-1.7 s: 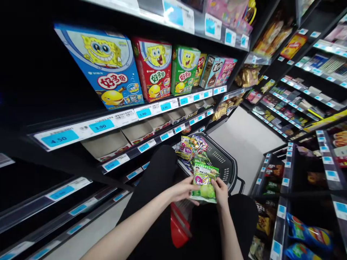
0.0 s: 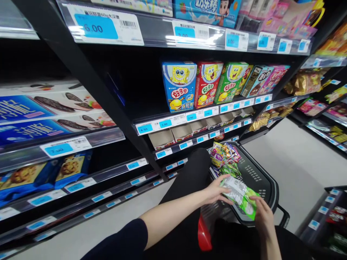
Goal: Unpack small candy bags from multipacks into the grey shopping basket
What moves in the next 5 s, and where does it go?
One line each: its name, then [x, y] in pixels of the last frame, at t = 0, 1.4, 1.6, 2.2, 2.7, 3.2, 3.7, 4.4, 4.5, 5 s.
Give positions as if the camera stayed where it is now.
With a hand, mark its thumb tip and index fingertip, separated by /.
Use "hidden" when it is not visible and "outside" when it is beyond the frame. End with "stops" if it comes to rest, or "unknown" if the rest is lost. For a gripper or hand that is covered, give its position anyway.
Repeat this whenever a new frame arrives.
green candy bag: [240, 196] [235, 193] [238, 194] [244, 190] [238, 189] [241, 187] [237, 189] [236, 183] stops
left hand: [233, 192]/[231, 175] [231, 185]/[225, 179] [231, 186]/[229, 184] [232, 183]/[233, 184] [227, 177]/[222, 185] [228, 178]/[227, 185] [230, 182]/[225, 180] [227, 172]/[223, 173] stops

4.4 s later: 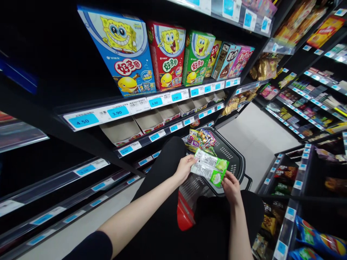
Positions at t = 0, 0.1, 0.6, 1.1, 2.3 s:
left hand: [200, 159]/[198, 160] [200, 160]/[198, 161] [200, 160]/[197, 161] [201, 161]/[198, 163] [204, 166]/[200, 164]
right hand: [225, 177]/[223, 171] [222, 178]/[222, 172] [219, 179]/[223, 169] [223, 174]/[226, 164] [224, 173]/[227, 168]

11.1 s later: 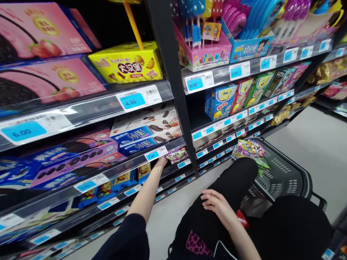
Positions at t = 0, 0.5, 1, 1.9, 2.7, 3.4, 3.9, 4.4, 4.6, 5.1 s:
purple candy bag: hidden hidden [226, 187] [258, 175] [257, 176] [263, 179] [258, 178] [262, 174] [261, 173] [262, 171]
right hand: [206, 194]/[203, 193] [225, 193]/[221, 192] [230, 191]/[220, 183] [265, 181]/[265, 174] [268, 178]/[264, 177] [275, 177]/[273, 183] [268, 178]/[270, 182] [272, 177]/[271, 180] [273, 175]/[272, 179] [274, 173]/[277, 177]

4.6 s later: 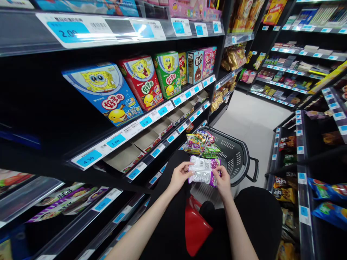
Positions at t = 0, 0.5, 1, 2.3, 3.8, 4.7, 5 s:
purple candy bag: [204, 171] [204, 168] [205, 167] [210, 162] hidden hidden hidden
purple candy bag: hidden hidden hidden hidden hidden [226, 214] [226, 193]
left hand: [195, 171]/[193, 165] [196, 164]/[191, 161] [200, 171]/[195, 164] [196, 162]/[193, 158] [58, 219]/[65, 216] [211, 226]/[204, 169] [216, 192]/[212, 163]
right hand: [214, 169]/[215, 172] [214, 166]/[218, 168] [225, 167]/[217, 165] [214, 157]/[212, 166] [209, 221]/[207, 221] [235, 193]/[220, 173] [248, 195]/[244, 162]

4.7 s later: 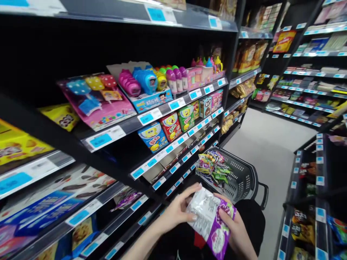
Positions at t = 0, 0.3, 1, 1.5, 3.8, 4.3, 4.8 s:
purple candy bag: [211, 219] [215, 208] [221, 200] [219, 206] hidden hidden hidden
left hand: [200, 220]/[203, 189] [208, 205]/[209, 186] [211, 195]/[211, 194] [211, 193]/[208, 195] unknown
right hand: [219, 208]/[214, 193] [228, 211]/[234, 188] [235, 206]/[231, 206] [235, 205]/[234, 206] [219, 163]/[221, 160] [227, 195]/[226, 198] [182, 201]/[177, 195]

